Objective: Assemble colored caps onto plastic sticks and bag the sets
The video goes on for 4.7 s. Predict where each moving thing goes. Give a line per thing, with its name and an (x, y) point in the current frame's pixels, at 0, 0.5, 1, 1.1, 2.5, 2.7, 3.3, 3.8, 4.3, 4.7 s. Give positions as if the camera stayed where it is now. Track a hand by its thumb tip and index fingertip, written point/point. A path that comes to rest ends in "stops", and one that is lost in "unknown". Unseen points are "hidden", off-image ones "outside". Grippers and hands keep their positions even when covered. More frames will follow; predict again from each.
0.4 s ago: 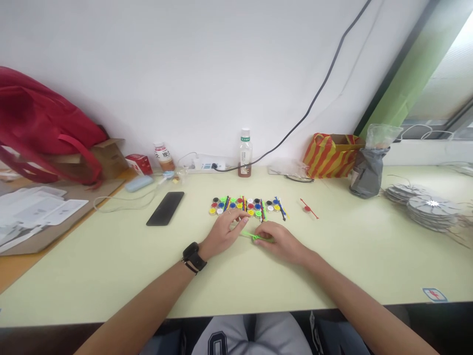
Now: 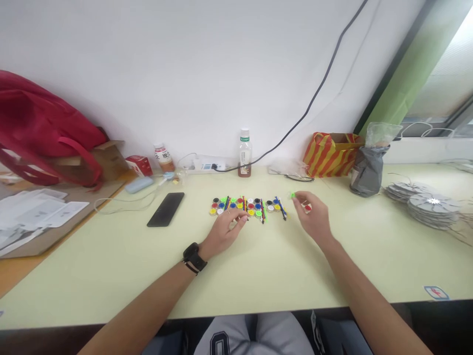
green stick with green cap: (293, 196) (298, 207) hidden hidden hidden hidden hidden (298, 211) stops
white round cap: (271, 208) (271, 208) (271, 208) (271, 208) (271, 208) (271, 208) (271, 209) (254, 235) stops
white plastic stick: hidden hidden hidden hidden (282, 206) (282, 207) (281, 209) (267, 230) (275, 216) (263, 226)
left hand: (246, 219)/(251, 219) (248, 220)/(251, 219) (249, 222)/(252, 223) (249, 222)/(252, 223) (251, 230)/(251, 234) (250, 230)/(251, 235) (251, 230)/(251, 234) (250, 225)/(246, 237) (248, 221)/(251, 229) (251, 226)/(248, 236)
right hand: (295, 201)/(293, 199) (297, 209)/(293, 207) (288, 211)/(286, 213) (288, 210)/(287, 213) (283, 210)/(277, 211) (283, 212)/(278, 211) (286, 215)/(281, 215) (272, 232)/(267, 235) (271, 222)/(273, 225) (261, 230)/(260, 230)

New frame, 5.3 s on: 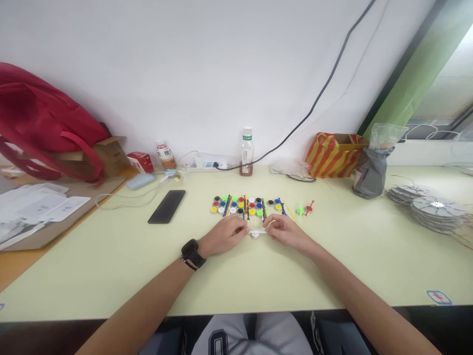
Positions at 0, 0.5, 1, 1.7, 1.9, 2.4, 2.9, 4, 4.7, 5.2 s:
white round cap: (255, 234) (255, 234) (255, 234) (258, 237) (262, 233) (299, 205) hidden hidden hidden hidden
white plastic stick: (257, 232) (257, 232) (255, 232) (256, 234) (258, 230) (297, 201) hidden hidden hidden hidden
left hand: (249, 227)/(241, 237) (250, 230)/(242, 240) (241, 212)/(242, 223) (246, 216)/(246, 225) (247, 217)/(247, 226) (248, 218)/(248, 226) (247, 219)/(247, 225) (249, 221)/(248, 226) stops
right hand: (267, 231)/(265, 229) (265, 232)/(265, 231) (267, 222)/(264, 223) (260, 240)/(260, 241) (264, 231)/(263, 234) (300, 206)/(299, 207) (286, 211)/(285, 210) (292, 211)/(290, 213) (295, 207)/(295, 211) (296, 212)/(293, 212)

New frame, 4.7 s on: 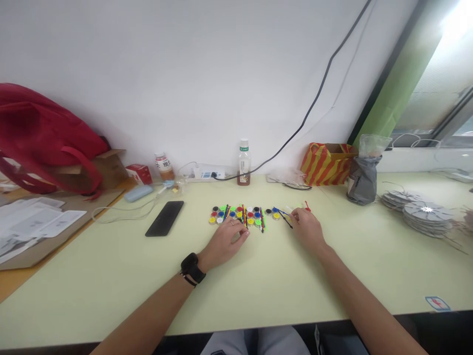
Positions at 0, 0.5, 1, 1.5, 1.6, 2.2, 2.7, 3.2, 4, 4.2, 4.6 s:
yellow round cap: (276, 216) (276, 216) (276, 216) (276, 216) (276, 216) (277, 215) (272, 238) (250, 245) (255, 242) (253, 240) (253, 244)
yellow plastic stick: hidden hidden hidden (290, 217) (289, 214) (287, 219) (281, 234) (265, 240) (259, 241) (257, 240) (256, 243)
left hand: (248, 232)/(247, 239) (248, 233)/(247, 240) (248, 234)/(248, 240) (248, 234)/(248, 240) (248, 234)/(248, 240) (249, 235)/(249, 241) (254, 246)/(254, 239) (256, 251)/(253, 246) (261, 248)/(263, 242) (258, 245)/(260, 239) (257, 249)/(257, 246)
right hand: (293, 216)/(293, 220) (294, 220)/(292, 221) (295, 219)/(292, 222) (292, 220)/(293, 220) (290, 221)/(287, 215) (290, 224)/(283, 221) (284, 233)/(281, 239) (265, 244)/(265, 247) (260, 245)/(263, 243) (260, 242)/(263, 245) (261, 241)/(262, 240)

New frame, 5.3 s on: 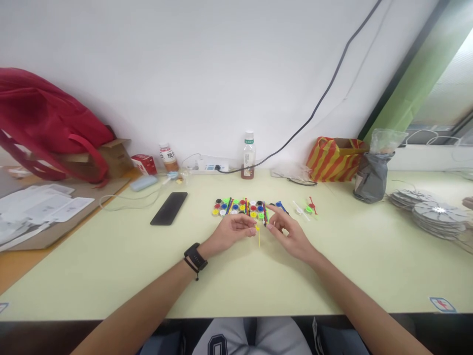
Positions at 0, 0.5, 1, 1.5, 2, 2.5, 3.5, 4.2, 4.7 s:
yellow round cap: (257, 228) (258, 228) (259, 230) (281, 210) (301, 210) (302, 210) hidden hidden hidden
yellow plastic stick: (259, 233) (259, 231) (261, 233) (281, 210) (299, 207) (299, 207) hidden hidden hidden
left hand: (257, 233)/(256, 225) (258, 233)/(256, 226) (259, 238)/(258, 230) (258, 232)/(258, 220) (258, 234)/(259, 228) (258, 235)/(259, 231) (258, 237)/(259, 234) (258, 237)/(259, 235) (258, 238)/(259, 238)
right hand: (269, 225)/(265, 211) (264, 230)/(266, 233) (262, 232)/(262, 235) (282, 212)/(283, 214) (302, 213)/(300, 214) (303, 212)/(302, 212) (290, 214)/(286, 213) (291, 210)/(287, 207) (289, 210)/(284, 209)

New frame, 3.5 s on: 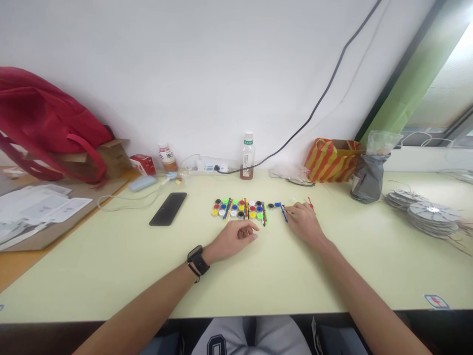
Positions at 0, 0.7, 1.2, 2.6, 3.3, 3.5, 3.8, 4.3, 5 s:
blue round cap: (277, 205) (277, 205) (277, 205) (253, 231) (257, 235) (256, 234) (256, 234) (254, 237) (257, 225)
blue plastic stick: (284, 212) (287, 206) (288, 208) (272, 238) (257, 237) (256, 236) (255, 234) (255, 237) (259, 229)
left hand: (258, 236)/(258, 233) (257, 237)/(258, 235) (257, 237)/(258, 237) (259, 238)/(258, 232) (263, 245)/(265, 236) (262, 241)/(264, 235) (259, 239)/(260, 234) (259, 244)/(259, 240) (257, 231)/(254, 223)
right hand: (289, 214)/(285, 213) (289, 210)/(286, 207) (288, 210)/(283, 209) (269, 243)/(270, 242) (262, 239)/(266, 236) (261, 238)/(266, 235) (263, 236)/(264, 233) (262, 236)/(263, 232) (267, 230)/(267, 236)

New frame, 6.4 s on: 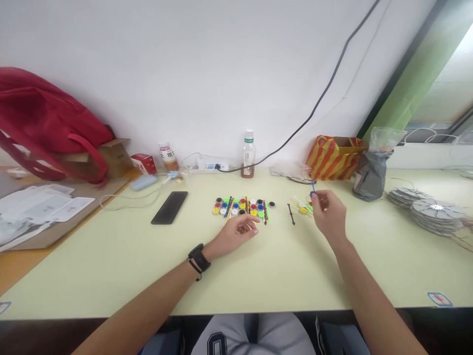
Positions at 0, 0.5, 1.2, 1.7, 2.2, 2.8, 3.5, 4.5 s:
blue round cap: (313, 194) (302, 208) hidden hidden hidden (302, 212) stops
blue plastic stick: (313, 190) (300, 207) hidden hidden hidden (303, 211) stops
black round cap: (271, 204) (271, 204) (271, 204) (272, 204) (274, 228) (253, 231) stops
black plastic stick: (291, 214) (291, 214) (285, 208) (284, 209) (284, 226) (273, 232) (262, 229) (259, 230)
right hand: (311, 200)/(311, 201) (303, 212)/(301, 212) (287, 212)/(283, 206) (285, 212)/(278, 210) (289, 228)/(289, 230) (272, 233)/(270, 233) (267, 233)/(261, 231) (264, 233)/(263, 231)

